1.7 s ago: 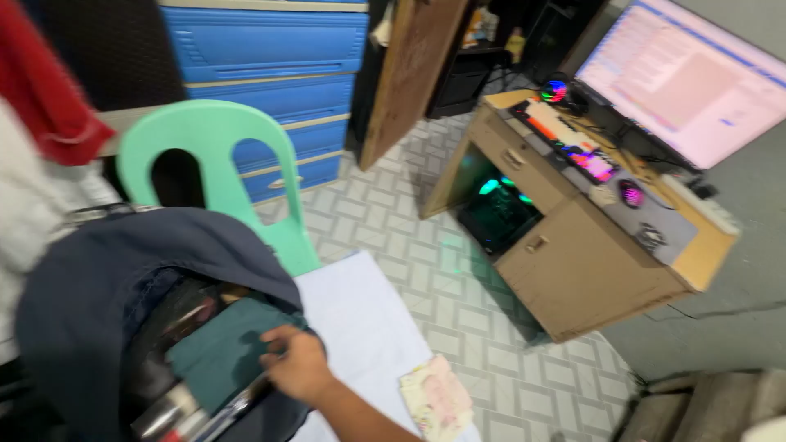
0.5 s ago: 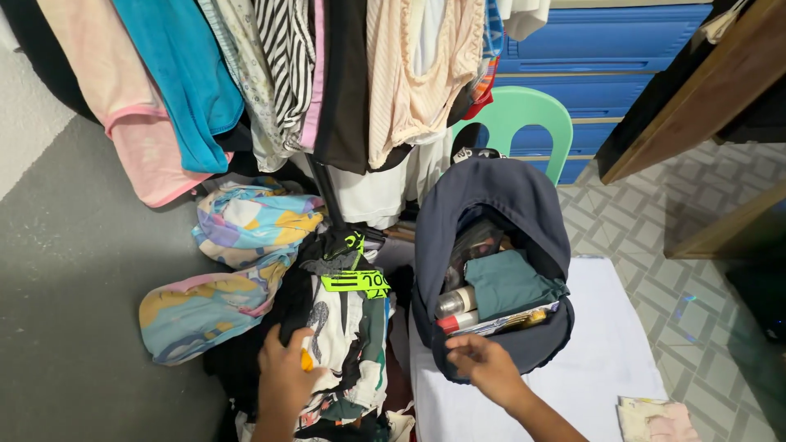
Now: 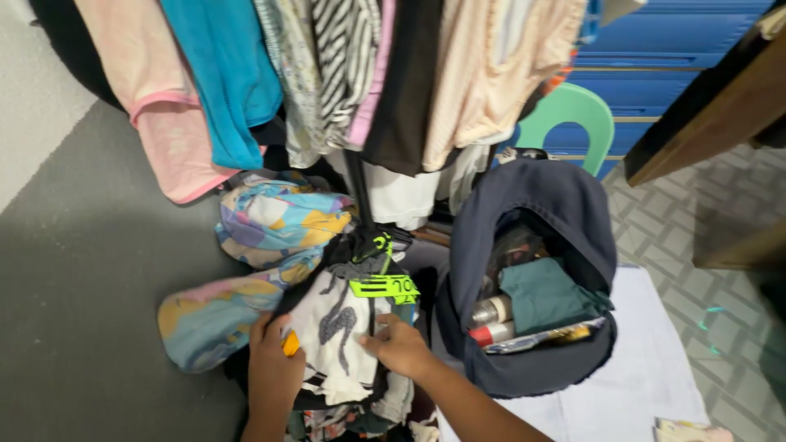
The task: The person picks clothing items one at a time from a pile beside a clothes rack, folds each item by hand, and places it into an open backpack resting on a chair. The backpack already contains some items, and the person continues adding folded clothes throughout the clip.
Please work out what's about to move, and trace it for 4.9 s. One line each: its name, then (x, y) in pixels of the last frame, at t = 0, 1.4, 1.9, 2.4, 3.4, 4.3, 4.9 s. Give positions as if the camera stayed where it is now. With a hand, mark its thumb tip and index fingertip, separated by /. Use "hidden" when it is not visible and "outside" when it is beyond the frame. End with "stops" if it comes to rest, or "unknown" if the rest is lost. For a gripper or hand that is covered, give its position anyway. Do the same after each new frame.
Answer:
white shorts with black pattern: (334, 338) (598, 358) (622, 370) (763, 404) (772, 352) outside outside
black shorts: (295, 301) (286, 393) stops
pastel cartoon-print cloth: (255, 270) (290, 303) stops
left hand: (301, 344)/(289, 319) (431, 320)/(463, 314) (613, 351)/(598, 309) (699, 385)/(679, 322) (626, 294)/(628, 276) (669, 347)/(684, 190) (653, 315)/(687, 155)
right hand: (362, 341)/(380, 325) (778, 325)/(684, 310) (672, 394)/(636, 329) (766, 374)/(698, 313) outside outside outside

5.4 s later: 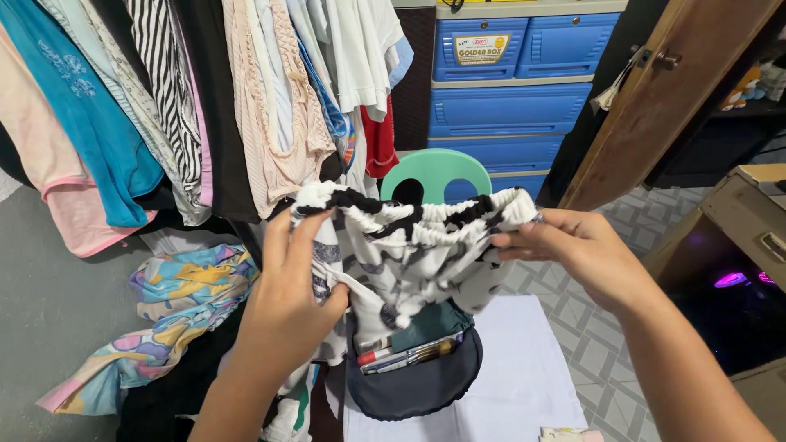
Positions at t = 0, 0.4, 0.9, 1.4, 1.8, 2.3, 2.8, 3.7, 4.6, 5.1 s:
white shorts with black pattern: (405, 255) (401, 284) (422, 307) (390, 303) (374, 280) (380, 294) (413, 310) (414, 337) (397, 341) (383, 295)
left hand: (343, 283)/(326, 211) (328, 271)/(322, 240) (316, 292)/(326, 230) (318, 287)/(316, 220) (293, 276)/(277, 207) (330, 274)/(293, 216) (373, 305)/(338, 241) (413, 343)/(388, 288) (369, 312)/(374, 297) (273, 265)/(320, 253)
right hand: (526, 227)/(505, 227) (523, 242)/(518, 223) (539, 236)/(540, 248) (535, 272)/(520, 240) (539, 263)/(510, 230) (512, 234)/(515, 220) (473, 280)/(486, 265) (440, 303)/(424, 304) (422, 329)/(421, 274) (447, 214)/(420, 211)

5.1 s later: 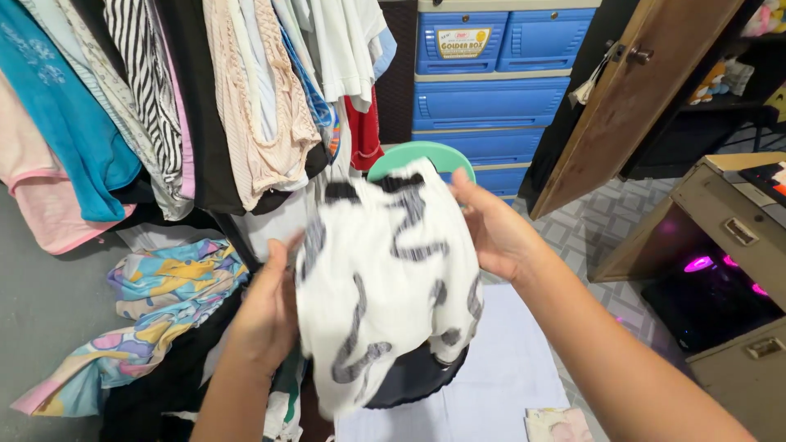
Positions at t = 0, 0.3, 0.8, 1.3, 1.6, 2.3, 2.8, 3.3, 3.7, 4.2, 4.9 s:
white shorts with black pattern: (383, 280) (385, 341) (369, 278) (392, 252) (432, 281) (352, 347) (378, 391) (403, 355) (410, 305) (406, 314) (414, 312)
left hand: (274, 250)/(320, 239) (304, 310)/(329, 303) (276, 266)/(286, 264) (291, 267)/(280, 213) (314, 294)/(333, 297) (297, 317)/(346, 303) (326, 360)/(361, 368) (370, 339)/(378, 340) (384, 300)/(391, 303) (411, 323)/(397, 296) (368, 302)/(361, 282)
right hand: (447, 199)/(419, 197) (445, 294)/(428, 275) (459, 236)/(457, 221) (484, 230)/(479, 160) (423, 252)/(407, 204) (376, 327)/(395, 290) (402, 381)/(400, 376) (446, 306)/(436, 322) (441, 281)/(448, 270) (437, 315)/(413, 290) (396, 329)/(385, 310)

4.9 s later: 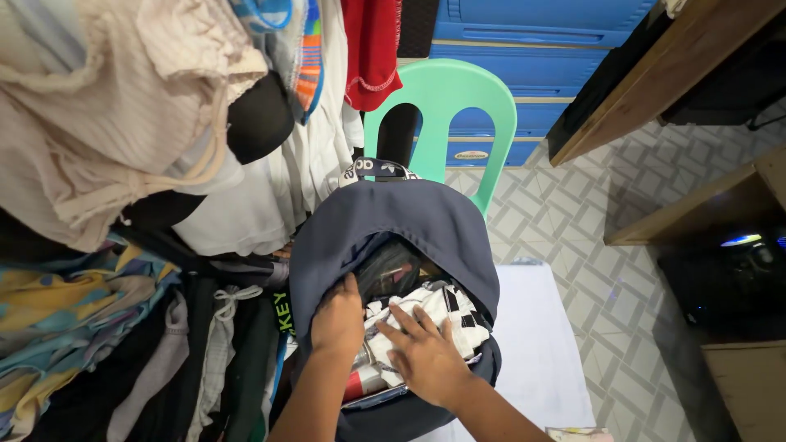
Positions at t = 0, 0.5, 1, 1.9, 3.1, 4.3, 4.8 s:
white shorts with black pattern: (420, 329) (420, 331) (409, 333) (440, 344) stops
black shorts: (92, 387) (92, 387) (92, 387) (117, 410) (314, 348) (432, 266) (424, 297)
left hand: (356, 308)/(348, 277) (345, 320)/(351, 296) (402, 355)/(397, 306) (147, 363)/(129, 334) outside (36, 315)/(48, 254) (225, 265)/(258, 223)
right hand: (394, 357)/(380, 324) (393, 358)/(380, 322) (447, 321)/(446, 289) (394, 389)/(388, 378) (439, 373)/(509, 361) outside/(779, 217) (767, 252)/(731, 216)

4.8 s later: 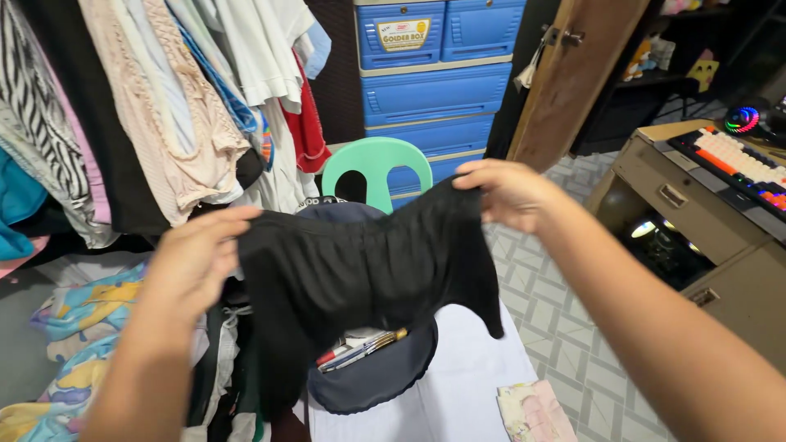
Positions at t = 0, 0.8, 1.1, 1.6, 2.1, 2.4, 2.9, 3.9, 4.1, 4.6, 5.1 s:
black shorts: (368, 276) (341, 291) (330, 298) (347, 341) (322, 245) (334, 263) (331, 268) (366, 273) (377, 299) (360, 302) (354, 303)
left hand: (239, 225)/(251, 208) (328, 230)/(326, 219) (259, 279)/(271, 238) (301, 308)/(318, 308) (250, 256)/(258, 242) (295, 259)/(291, 232) (328, 245)/(322, 225) (328, 257)/(334, 259) (339, 295)/(339, 299) (368, 335)/(359, 307) (369, 339)/(365, 308)
right hand: (461, 179)/(457, 171) (375, 277)/(370, 249) (390, 249)/(386, 242) (397, 289)/(388, 280) (425, 200)/(411, 200) (411, 206)/(391, 194) (374, 238)/(368, 211) (397, 264)/(391, 245) (401, 276)/(411, 264) (390, 307)/(372, 285) (361, 303)/(350, 287)

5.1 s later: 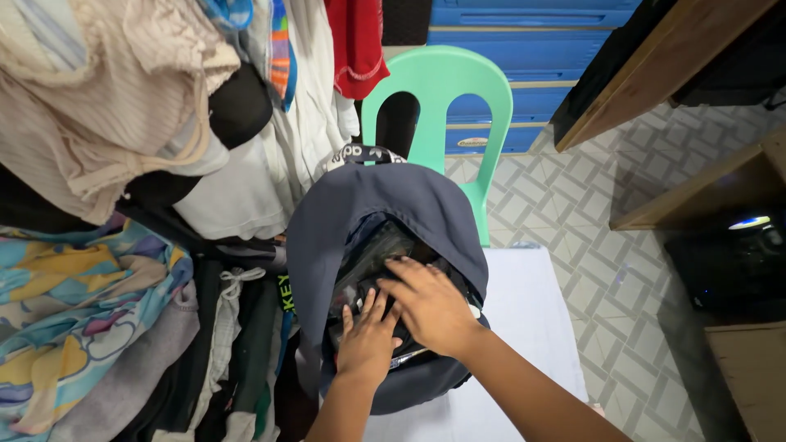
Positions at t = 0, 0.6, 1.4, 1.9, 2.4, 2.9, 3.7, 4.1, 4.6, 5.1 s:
pastel cartoon-print cloth: (80, 317) (80, 317) (80, 317) (80, 317) (69, 335) outside (84, 317) (96, 291) stops
left hand: (400, 344)/(400, 302) (396, 350)/(393, 302) (173, 389)/(166, 353) (175, 414)/(191, 369) (130, 375)/(141, 357) (8, 327)/(19, 301) (161, 348)/(166, 342) (270, 281)/(261, 255) (381, 229)/(347, 182) (360, 216)/(348, 183)
right hand: (401, 307)/(388, 282) (442, 326)/(440, 275) (441, 388)/(441, 363) (428, 414)/(429, 394) (416, 428)/(416, 410) (381, 425)/(378, 409) outside (453, 437)/(452, 424) (469, 376)/(468, 372) (412, 307)/(412, 310)

